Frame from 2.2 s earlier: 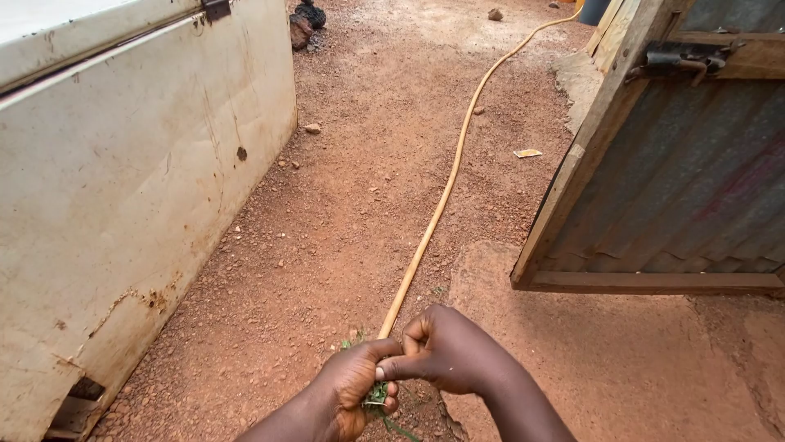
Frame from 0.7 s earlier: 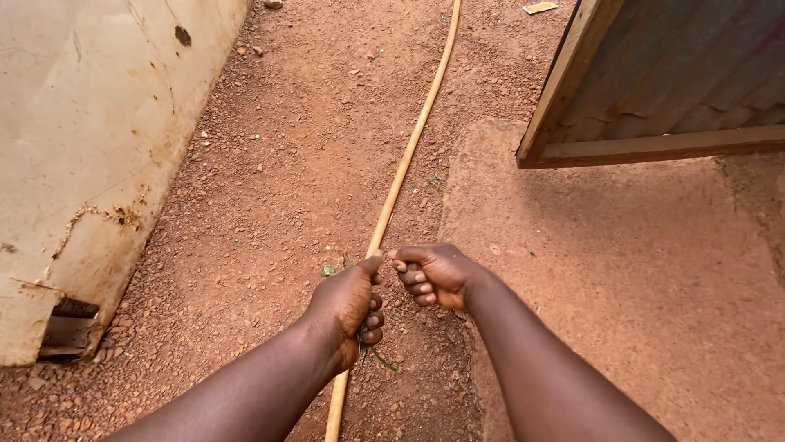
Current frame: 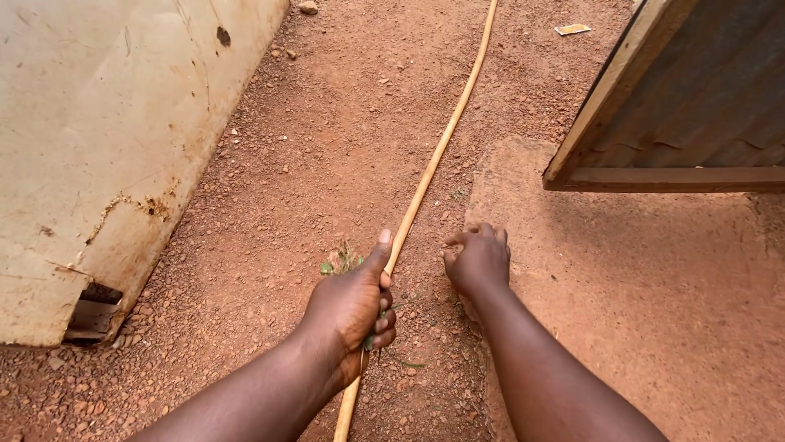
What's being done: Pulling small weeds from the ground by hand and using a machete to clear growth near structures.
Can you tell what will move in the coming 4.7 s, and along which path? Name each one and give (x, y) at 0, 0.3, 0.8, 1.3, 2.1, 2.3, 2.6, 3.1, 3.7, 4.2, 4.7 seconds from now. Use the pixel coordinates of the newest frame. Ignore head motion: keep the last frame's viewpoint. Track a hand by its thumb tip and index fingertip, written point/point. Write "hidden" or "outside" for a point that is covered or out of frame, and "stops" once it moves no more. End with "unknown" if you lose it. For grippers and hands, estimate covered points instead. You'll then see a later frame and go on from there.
bunch of green weeds: (348, 270) (333, 282) (325, 288) (399, 316) outside outside outside outside outside outside hidden
left hand: (378, 243)/(386, 285) (368, 255)/(374, 303) (352, 260)/(355, 301) (389, 235)/(415, 252) outside outside outside outside outside outside unknown
right hand: (446, 256)/(448, 249) (453, 272)/(451, 268) (435, 271)/(435, 275) (399, 286)/(405, 276) outside outside outside outside outside outside unknown

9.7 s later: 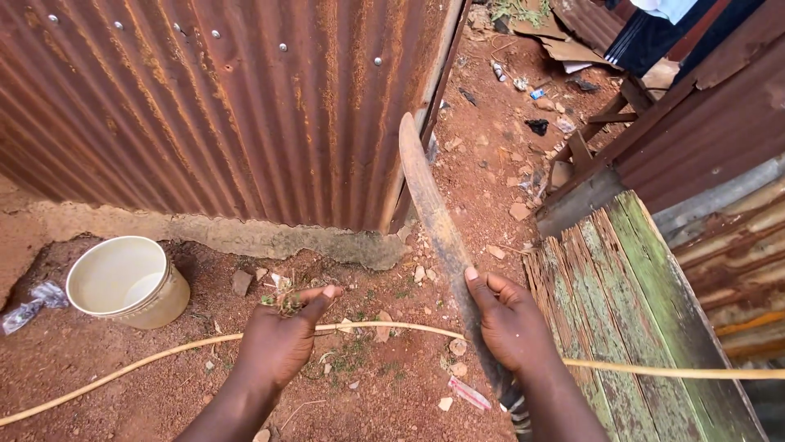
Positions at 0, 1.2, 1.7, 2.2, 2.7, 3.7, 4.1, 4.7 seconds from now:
bunch of green weeds: (285, 298) (347, 299) (327, 270) (322, 279) (337, 333) (333, 328) (329, 340) (326, 343)
machete with wrapped handle: (456, 268) (492, 216) (430, 212) (383, 261) (383, 303) (390, 320) stops
left hand: (325, 300)/(308, 336) (386, 287)/(394, 286) (360, 247)/(369, 251) (338, 274)/(341, 274) (348, 326)/(352, 325) (340, 317)/(344, 319) (334, 325)/(339, 329) (328, 332)/(333, 334)
right hand: (472, 281)/(457, 298) (516, 225)/(498, 237) (460, 223)/(444, 235) (388, 255)/(386, 269) (386, 300)/(388, 311) (382, 329)/(386, 326) (352, 345)/(357, 333) (341, 317)/(347, 330)

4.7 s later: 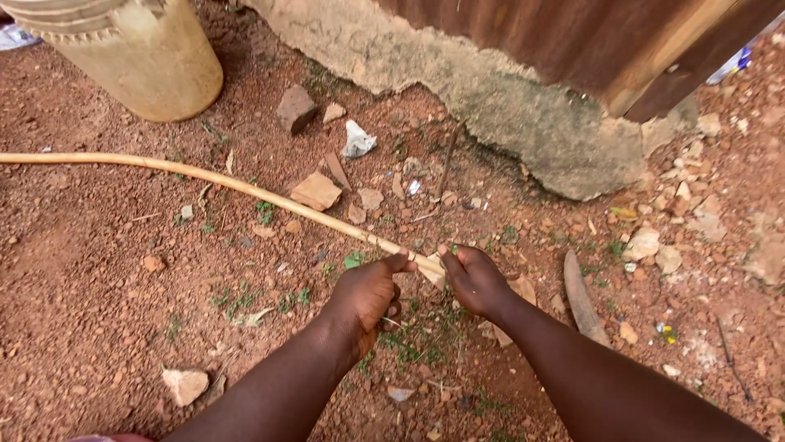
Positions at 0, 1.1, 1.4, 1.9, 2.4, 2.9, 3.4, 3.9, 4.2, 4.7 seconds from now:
bunch of green weeds: (383, 289) (341, 237) (341, 264) (341, 289) (383, 223) (391, 271) (376, 281) (374, 286) (357, 271) (403, 238)
left hand: (402, 261)/(412, 274) (359, 221)/(383, 215) (363, 261)/(382, 254) (351, 279)/(361, 279) (392, 196)/(408, 228) (404, 233)/(396, 263) (389, 245)/(388, 272) (399, 252)/(403, 275) (388, 255)/(396, 275) (414, 179)/(425, 231)
right hand: (447, 248)/(450, 286) (397, 287)/(400, 306) (401, 337)/(398, 326) (393, 305)/(385, 306) (409, 229)/(410, 212) (454, 313)/(487, 316) (458, 300)/(471, 321) (454, 319)/(470, 319) (448, 271)/(449, 285) (419, 238)/(402, 227)

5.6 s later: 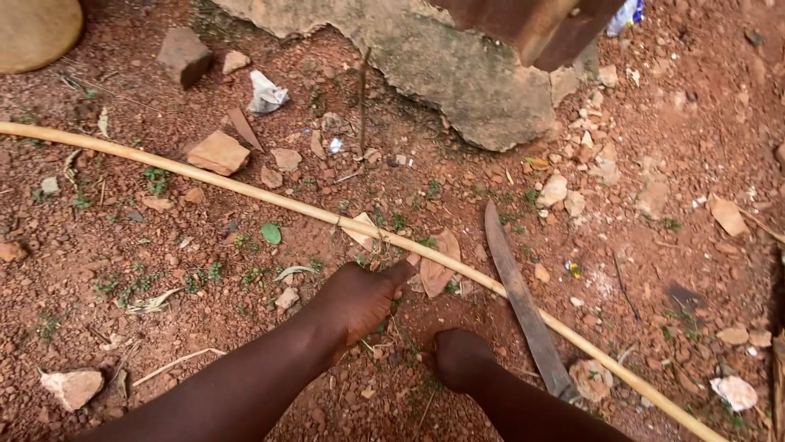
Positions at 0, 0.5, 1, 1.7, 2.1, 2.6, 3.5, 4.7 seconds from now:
bunch of green weeds: (374, 276) (338, 245) (323, 214) (289, 288) (328, 297) (353, 290) (309, 221) (223, 259)
left hand: (408, 265)/(402, 310) (355, 225)/(369, 265) (327, 177)/(347, 181) (303, 222)/(300, 255) (338, 248)/(338, 273) (367, 248)/(375, 270) (269, 164)/(324, 195) (212, 204)/(222, 239)
right hand: (423, 358)/(446, 363) (392, 279)/(400, 298) (334, 211)/(345, 230) (395, 228)/(416, 236) (387, 236)/(401, 239) (398, 231)/(407, 225) (296, 184)/(296, 170) (244, 203)/(245, 216)

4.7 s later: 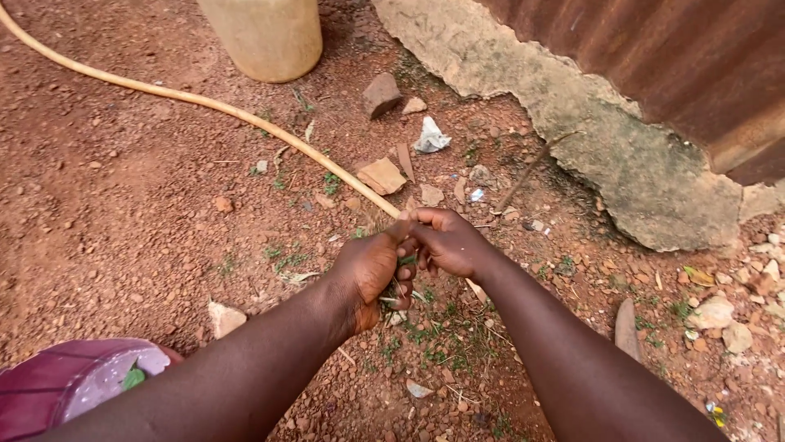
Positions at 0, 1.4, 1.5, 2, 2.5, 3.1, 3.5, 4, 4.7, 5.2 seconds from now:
bunch of green weeds: (395, 268) (490, 261) (463, 247) (370, 221) (254, 189) (240, 204) (274, 202) (373, 220) (496, 270) (542, 314)
left hand: (400, 222)/(402, 253) (508, 253)/(528, 290) (479, 227)/(508, 264) (346, 175)/(388, 198) (262, 163)/(316, 187) (248, 167)/(305, 188) (295, 157)/(340, 204) (395, 210)/(419, 248) (538, 283)/(539, 315) (582, 328)/(567, 360)
right hand: (408, 226)/(403, 236) (514, 231)/(506, 254) (484, 217)/(476, 225) (357, 184)/(357, 178) (277, 177)/(281, 171) (261, 166)/(267, 162) (298, 173)/(300, 170) (390, 202)/(395, 201) (536, 255)/(524, 263) (571, 325)/(570, 331)

